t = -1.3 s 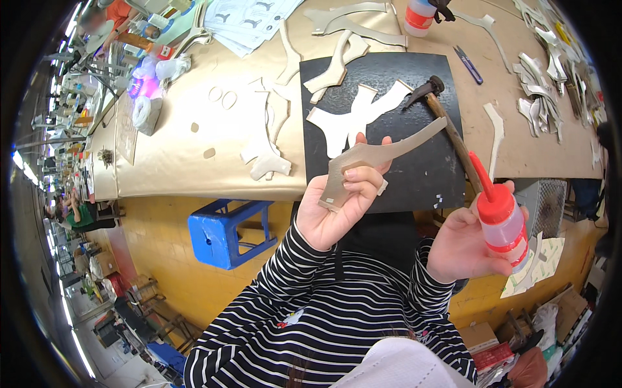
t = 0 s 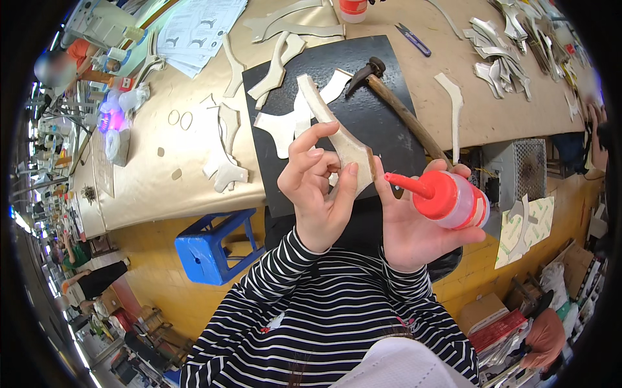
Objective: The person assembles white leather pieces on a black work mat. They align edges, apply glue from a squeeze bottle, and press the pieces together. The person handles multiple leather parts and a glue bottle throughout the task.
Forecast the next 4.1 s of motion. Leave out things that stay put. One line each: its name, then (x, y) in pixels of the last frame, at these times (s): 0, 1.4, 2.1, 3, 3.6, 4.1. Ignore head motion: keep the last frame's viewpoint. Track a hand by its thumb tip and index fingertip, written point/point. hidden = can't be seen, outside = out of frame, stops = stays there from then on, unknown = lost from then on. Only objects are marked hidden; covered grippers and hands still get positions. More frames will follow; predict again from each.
glue squeeze bottle with red nozzle: (449, 200) (479, 202) (438, 213) (309, 183) (303, 180) (303, 173)
curved white leather piece: (342, 144) (425, 84) stops
slender white leather piece: (456, 105) (456, 105) (456, 105) (451, 97) (448, 96) (549, 167)
left hand: (353, 168)/(318, 148) (372, 100)/(368, 72) (338, 179)/(329, 145) (304, 193)/(297, 148) (299, 191)/(291, 148) (296, 182)/(289, 143)
right hand: (485, 251)/(465, 170) (500, 227)/(489, 185) (466, 237)/(448, 191) (445, 114)/(458, 114) (452, 113)/(454, 117) (543, 179)/(541, 175)

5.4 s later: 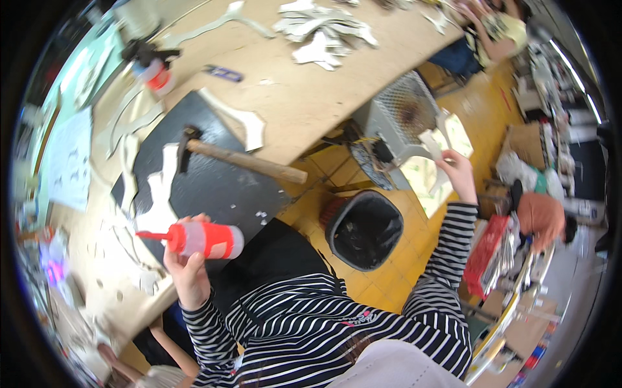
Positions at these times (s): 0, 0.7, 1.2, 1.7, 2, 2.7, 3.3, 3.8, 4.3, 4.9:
glue squeeze bottle with red nozzle: (204, 240) (197, 265) (202, 262) (204, 264) (201, 265) (194, 266) (214, 257) (257, 254) (276, 242) (386, 215)
curved white leather piece: (241, 116) (241, 116) (241, 116) (234, 98) (240, 112) (312, 107) (441, 145) (410, 169) (410, 169) hidden
Y-shaped white leather piece: (434, 155) (312, 94) stops
curved white leather strip: (416, 151) (273, 73) stops
wide Y-shaped white leather piece: (162, 202) (162, 202) (162, 202) (162, 202) (162, 202) (162, 202) (162, 202) (162, 202) (161, 220) (191, 261)
left hand: (201, 253)/(184, 217) (199, 279)/(182, 245) (204, 276)/(187, 240) (204, 278)/(189, 240) (202, 279)/(186, 243) (189, 280)/(173, 245) (212, 272)/(198, 227) (253, 261)/(247, 225) (184, 211)/(181, 206) (208, 246)/(208, 235)
right hand: (437, 160)/(440, 157) (277, 130)/(261, 111) (263, 120)/(263, 106) (259, 113)/(266, 106) (263, 121)/(266, 107) (351, 118)/(353, 107) (426, 153)/(428, 146) (310, 239)/(312, 232) (287, 275)/(281, 198) (439, 277)/(413, 169)

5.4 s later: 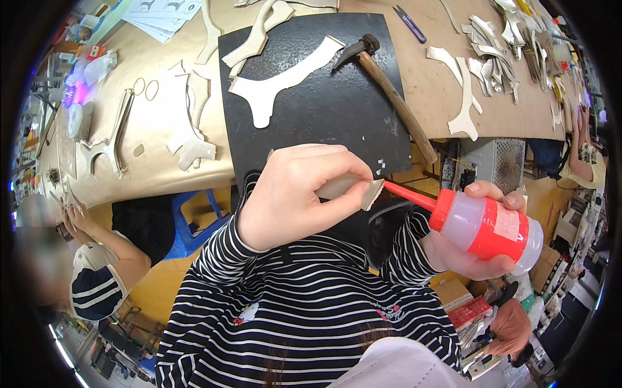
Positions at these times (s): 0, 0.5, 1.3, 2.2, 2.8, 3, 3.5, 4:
glue squeeze bottle with red nozzle: (485, 228) (480, 230) (468, 242) (468, 241) (463, 242) (459, 241) (455, 247) (452, 251)
wide Y-shaped white leather piece: (345, 187) (344, 189) (342, 184) (342, 189) (342, 184) (341, 185) (335, 179) (333, 176)
left hand: (357, 185)/(361, 177) (354, 187)/(360, 180) (351, 183)/(355, 176) (353, 186)/(357, 179) (357, 181)/(360, 175) (356, 182)/(358, 176) (353, 178)/(351, 171) (351, 174)/(352, 166)
right hand: (506, 288)/(517, 201) (491, 294)/(508, 201) (461, 315)/(491, 210) (462, 308)/(492, 208) (445, 312)/(483, 211) (439, 310)/(479, 209) (428, 316)/(475, 214) (422, 315)/(462, 222)

